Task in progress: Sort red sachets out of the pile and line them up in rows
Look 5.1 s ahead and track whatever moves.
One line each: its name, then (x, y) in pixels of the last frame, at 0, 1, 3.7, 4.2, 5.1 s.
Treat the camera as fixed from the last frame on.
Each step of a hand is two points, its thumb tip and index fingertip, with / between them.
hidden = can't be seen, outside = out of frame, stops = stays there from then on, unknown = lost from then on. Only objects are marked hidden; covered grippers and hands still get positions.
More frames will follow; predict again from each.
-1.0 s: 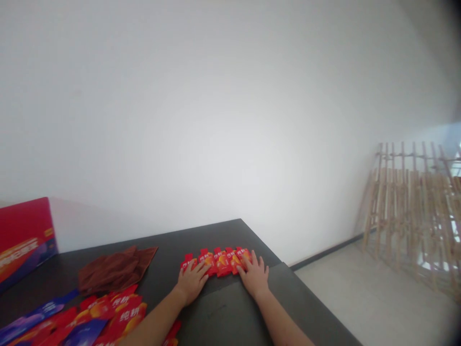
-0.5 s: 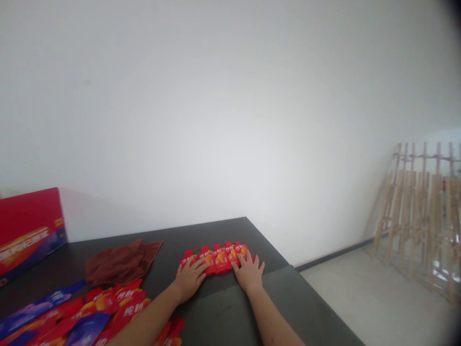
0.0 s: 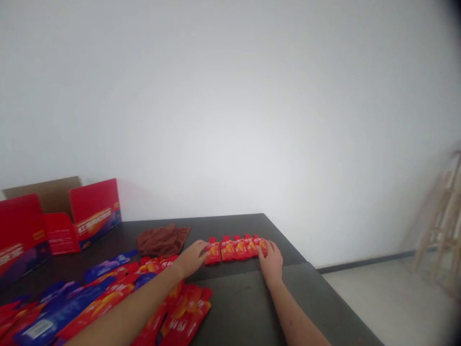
red sachet: hidden outside (279, 280) stops
red sachet: hidden hidden (250, 299) (255, 271) (261, 281)
left hand: (208, 253)/(211, 246) outside/(222, 344) unknown
right hand: (262, 248)/(265, 242) outside (251, 309)/(242, 292) (250, 291)/(245, 277) (276, 291)/(271, 283)

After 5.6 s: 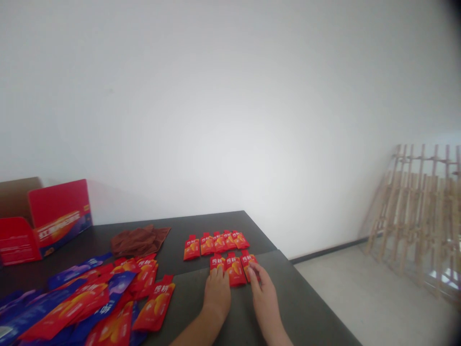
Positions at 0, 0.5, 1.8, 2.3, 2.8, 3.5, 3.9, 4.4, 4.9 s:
red sachet: hidden hidden hidden hidden hidden hidden (153, 273) (178, 285) (191, 278)
left hand: (222, 282)/(227, 274) (218, 290)/(220, 277) (162, 289)/(167, 281) (158, 302)/(164, 291) (153, 305)/(161, 292) (155, 303)/(162, 298) (151, 300)/(157, 294) (172, 296)/(182, 283) (190, 288)/(198, 276)
right hand: (249, 271)/(247, 265) (231, 291)/(230, 277) (232, 285)/(231, 275) (233, 285)/(232, 275) (233, 285)/(232, 275) (248, 273)/(246, 265) stops

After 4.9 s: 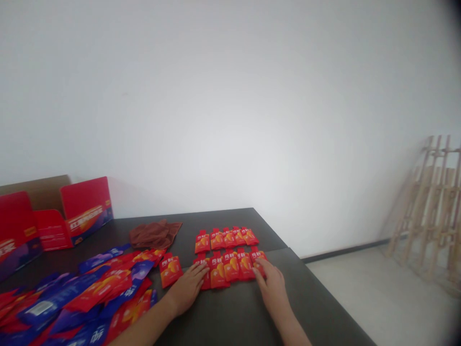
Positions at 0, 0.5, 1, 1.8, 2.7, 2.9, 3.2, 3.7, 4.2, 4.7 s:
red sachet: (171, 270) (171, 270) (171, 270) (160, 259) (273, 299) (276, 302) (276, 303) (275, 301) (279, 310) (277, 315)
left hand: (201, 280)/(209, 270) (221, 287)/(224, 273) (220, 286)/(223, 272) (169, 267)/(176, 261) (281, 323)/(281, 305) (285, 328)/(283, 310) (286, 331)/(286, 314) (284, 328)/(285, 312) outside/(280, 316) (155, 269)/(158, 255)
right hand: (256, 269)/(255, 261) (250, 281)/(248, 268) (251, 277)/(253, 264) (255, 269)/(255, 260) (298, 256)/(292, 255) (294, 256)/(288, 256) (270, 266)/(266, 267) (264, 269)/(264, 267) (270, 270)/(270, 280) (268, 266)/(267, 268)

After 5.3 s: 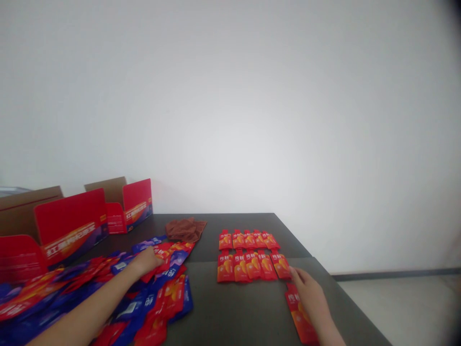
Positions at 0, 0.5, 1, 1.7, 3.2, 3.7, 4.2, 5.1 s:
red sachet: hidden hidden hidden hidden (173, 297) (171, 293) (197, 301) (246, 316)
right hand: (292, 270)/(288, 272) (291, 269)/(287, 270) (272, 272)/(266, 273) (290, 303)/(287, 294) unknown

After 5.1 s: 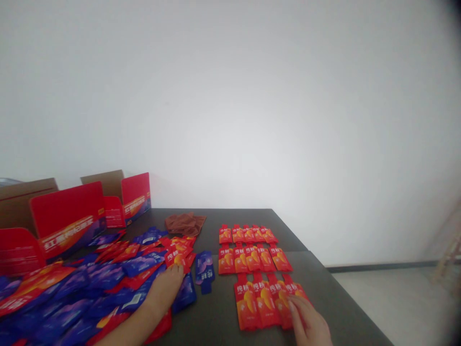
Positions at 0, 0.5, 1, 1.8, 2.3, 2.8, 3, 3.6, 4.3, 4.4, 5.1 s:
red sachet: (175, 259) (223, 299) (227, 304) (224, 301) stops
bunch of red sachets: hidden (181, 250) (181, 250) (181, 250) (182, 252) (187, 245) (188, 243) (186, 240) (208, 260) (221, 266) (238, 257)
left hand: (174, 274)/(181, 269) (202, 323)/(221, 306) (221, 333)/(230, 324) (205, 294)/(211, 271) (180, 274)/(194, 247) unknown

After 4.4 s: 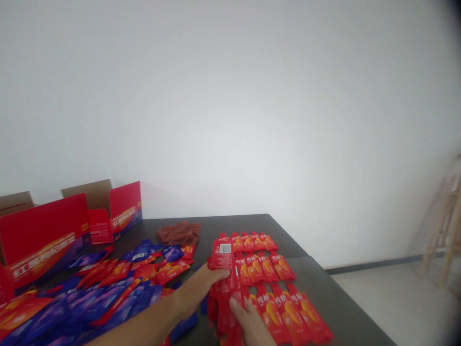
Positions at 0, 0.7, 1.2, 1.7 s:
bunch of red sachets: (225, 284) (242, 271) (260, 269) (269, 270)
red sachet: (187, 254) (189, 249) (203, 244) (242, 283)
left hand: (230, 276)/(236, 275) (198, 252)/(195, 248) (204, 244)/(205, 245) (240, 295)/(244, 274)
right hand: (232, 298)/(221, 292) (240, 286)/(241, 288) (256, 279)/(249, 276) (263, 276)/(252, 274)

